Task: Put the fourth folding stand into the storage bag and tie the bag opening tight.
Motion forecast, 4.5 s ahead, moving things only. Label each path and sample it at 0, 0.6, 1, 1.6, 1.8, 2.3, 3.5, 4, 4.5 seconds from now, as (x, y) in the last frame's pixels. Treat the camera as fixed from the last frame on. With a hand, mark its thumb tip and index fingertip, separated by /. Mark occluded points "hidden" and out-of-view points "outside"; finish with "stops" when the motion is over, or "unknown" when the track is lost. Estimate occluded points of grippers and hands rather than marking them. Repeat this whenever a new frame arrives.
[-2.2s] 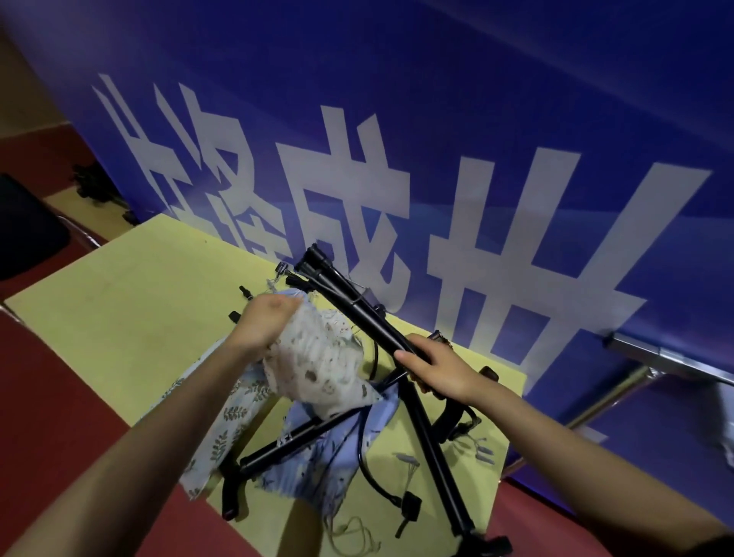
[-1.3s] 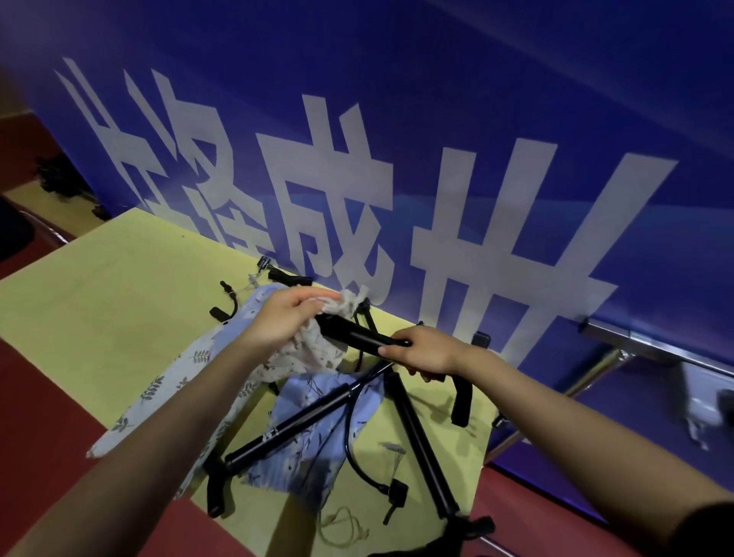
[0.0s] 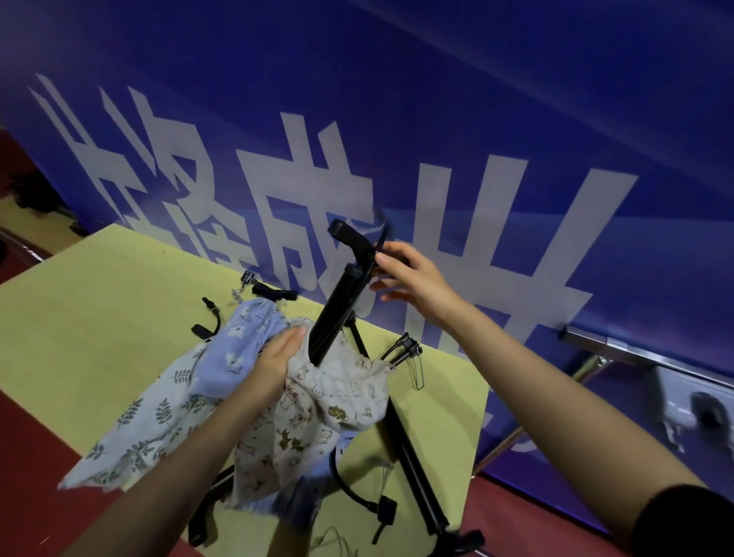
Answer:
black folding stand (pump-like, T-handle): (331, 322) (335, 329) (322, 350) (293, 351) (288, 347) (293, 355) (319, 350) (334, 358) (340, 357)
white drawstring bag with brown print: (300, 419) (305, 379) (298, 409) (289, 412) (296, 412) (307, 419) (318, 423) (327, 427) (333, 426)
left hand: (299, 337)/(306, 326) (280, 287)/(303, 290) (317, 307)/(302, 305) (274, 317)/(272, 327) (267, 305)/(258, 319) (278, 331)/(257, 348) (293, 328)/(298, 340) (285, 361)/(282, 362) (321, 345)/(312, 347)
right hand: (376, 258)/(372, 252) (355, 311)/(354, 303) (339, 323)/(340, 305) (335, 373)/(346, 374) (334, 364)/(344, 370) (333, 361)/(339, 352) (314, 314)/(310, 300) (315, 337)/(314, 323) (325, 336)/(324, 324)

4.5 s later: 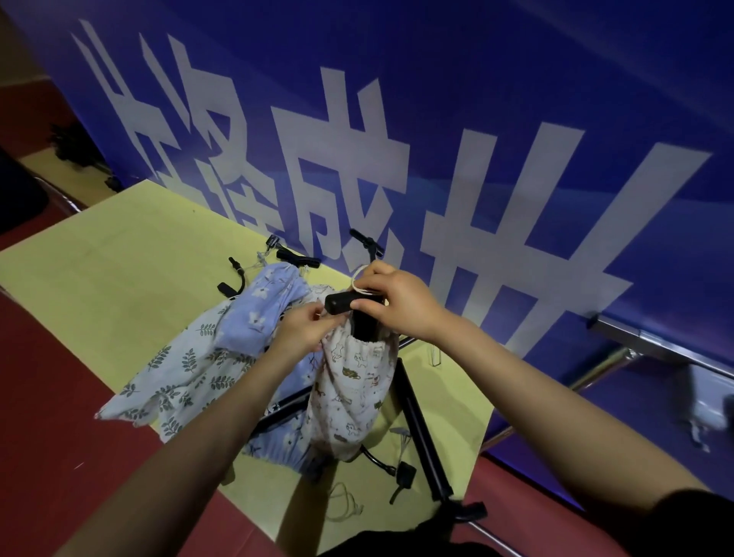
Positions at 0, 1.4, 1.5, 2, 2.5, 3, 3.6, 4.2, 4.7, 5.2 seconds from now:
black folding stand (pump-like, T-handle): (364, 323) (363, 320) (363, 321) (365, 327) (367, 322) (371, 323) (369, 322) (346, 309) (331, 303) (338, 297)
white drawstring bag with brown print: (351, 388) (337, 383) (333, 383) (338, 388) (327, 383) (332, 382) (329, 382) (325, 373) (316, 365) (327, 368)
left hand: (345, 310)/(335, 312) (303, 305)/(311, 297) (299, 315)/(317, 302) (301, 346)/(309, 345) (298, 315)/(302, 316) (303, 320)/(309, 318) (295, 315)/(302, 319) (293, 276)/(295, 283) (259, 279)/(267, 278) (295, 290)/(303, 291)
right hand: (351, 301)/(350, 289) (350, 307)/(354, 290) (348, 306)/(352, 289) (351, 306)/(354, 291) (354, 306)/(358, 291) (359, 304)/(365, 294) (356, 306)/(362, 294) (340, 311)/(355, 304) (331, 306)/(345, 298) (315, 310)/(318, 284)

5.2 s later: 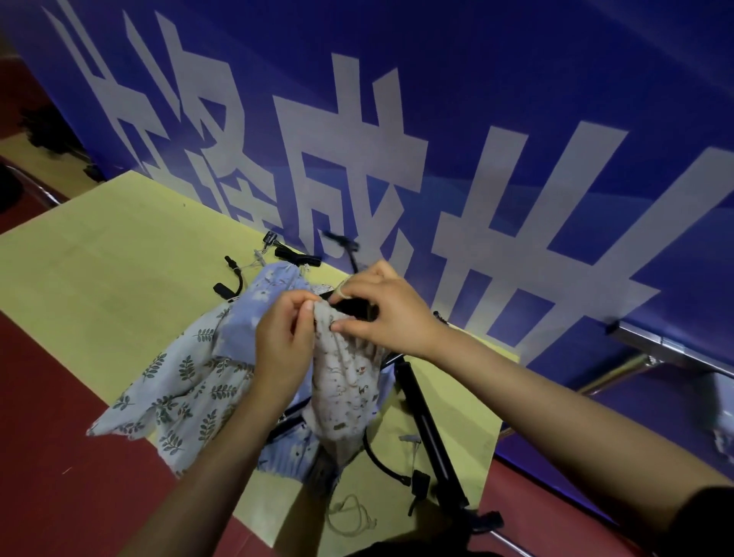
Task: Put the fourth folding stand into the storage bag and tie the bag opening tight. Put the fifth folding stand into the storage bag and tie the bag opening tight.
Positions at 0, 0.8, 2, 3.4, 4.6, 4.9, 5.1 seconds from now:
black folding stand (pump-like, T-handle): (354, 308) (345, 290) (372, 293) (212, 185) (255, 256) stops
white drawstring bag with brown print: (344, 385) (339, 383) (363, 378) (258, 279) (248, 307) (205, 341) (205, 341)
blue floral drawstring bag: (292, 448) (292, 448) (292, 448) (292, 448) (324, 427) (324, 435) (325, 435)
left hand: (307, 301)/(316, 301) (301, 293)/(303, 294) (345, 332)/(350, 326) (227, 239)/(253, 246) (254, 311)/(240, 302) (265, 352)/(267, 355) (279, 375)/(274, 391)
right hand: (331, 323)/(332, 293) (341, 315)/(365, 317) (360, 319)/(375, 313) (186, 120)/(162, 106) (329, 347)/(334, 347) (326, 379)/(331, 364) (338, 376)/(339, 360)

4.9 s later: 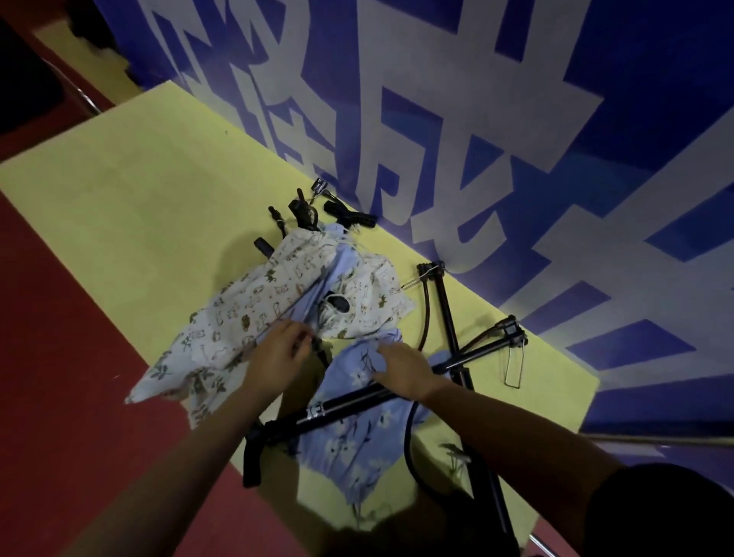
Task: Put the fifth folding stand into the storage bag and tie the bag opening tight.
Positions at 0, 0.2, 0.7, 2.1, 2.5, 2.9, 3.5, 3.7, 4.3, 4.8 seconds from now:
blue floral drawstring bag: (358, 416) (359, 416) (370, 404) (408, 247) (410, 236) (400, 294) (415, 384) (415, 388) (387, 382) (322, 390)
left hand: (308, 337)/(310, 339) (322, 363)/(315, 381) (354, 358)/(342, 383) (323, 307)/(346, 309) (339, 250)/(394, 247) (317, 257)/(366, 260) (418, 367)/(413, 360) (417, 361)/(411, 355) (344, 339)/(388, 352) (256, 361)/(294, 344)
right hand: (372, 373)/(378, 353) (386, 372)/(388, 351) (385, 371)/(406, 336) (452, 188)/(415, 200) (497, 175)/(457, 189) (485, 283)/(497, 263) (420, 348)/(411, 361) (424, 354)/(411, 360) (435, 324)/(429, 332) (400, 365)/(416, 366)

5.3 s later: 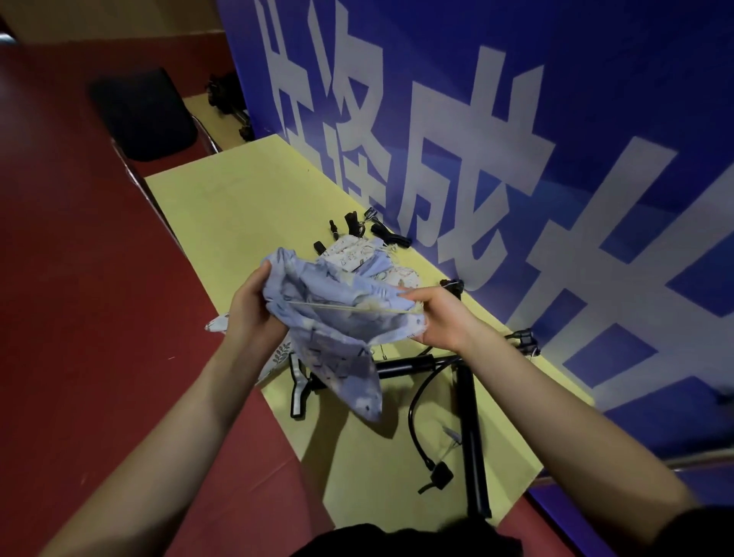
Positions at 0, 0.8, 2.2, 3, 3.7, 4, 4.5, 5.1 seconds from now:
blue floral drawstring bag: (341, 325) (333, 405) (343, 408) (336, 396) (349, 395) (356, 389) (338, 390) (327, 395)
black folding stand with white logo: (404, 366) (404, 366) (404, 366) (404, 366) (404, 366) (404, 366) (404, 330) (387, 251)
left hand: (281, 259)/(302, 253) (312, 347)/(324, 358) (316, 352)/(328, 358) (337, 318)/(347, 322) (332, 332)/(357, 336) (335, 336)/(340, 345) (312, 309)/(307, 328) (278, 301)/(281, 308)
right hand: (394, 303)/(372, 292) (395, 331)/(401, 338) (387, 348)/(393, 350) (354, 366)/(351, 366) (389, 373)/(380, 374) (448, 347)/(435, 344) (408, 347)/(413, 362) (395, 306)/(401, 319)

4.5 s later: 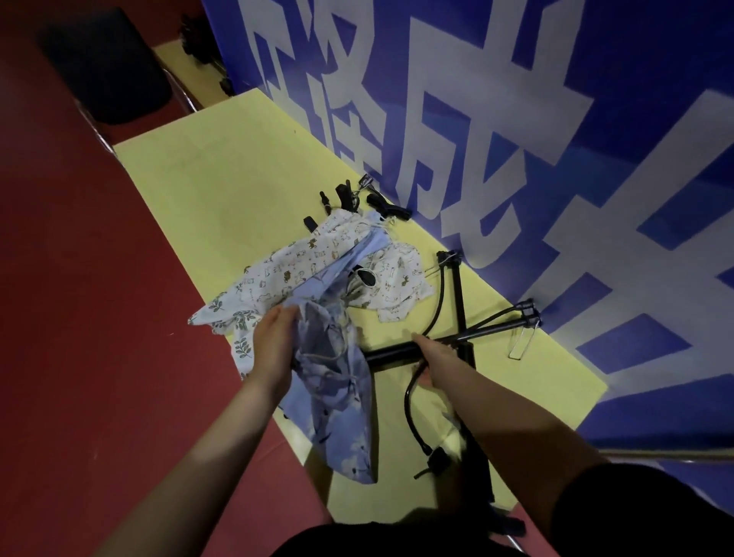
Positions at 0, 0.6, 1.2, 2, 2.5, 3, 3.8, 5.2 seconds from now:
blue floral drawstring bag: (333, 385) (322, 387) (285, 402) (363, 388) stops
black folding stand with white logo: (401, 354) (388, 314) (409, 279) (509, 347) (437, 317) (450, 310) (461, 337) (479, 334)
left hand: (297, 307)/(292, 329) (260, 295)/(264, 304) (288, 329)/(302, 340) (389, 261)/(391, 271) (395, 203)/(396, 223) (370, 232)/(376, 253) (385, 249)/(395, 271) (379, 210)/(370, 205)
right hand: (408, 335)/(413, 349) (392, 294)/(400, 309) (389, 253)/(413, 264) (497, 269)/(473, 320) (465, 318)/(461, 343) (569, 363)/(571, 361) (615, 421)/(664, 427) (637, 420)/(618, 447)

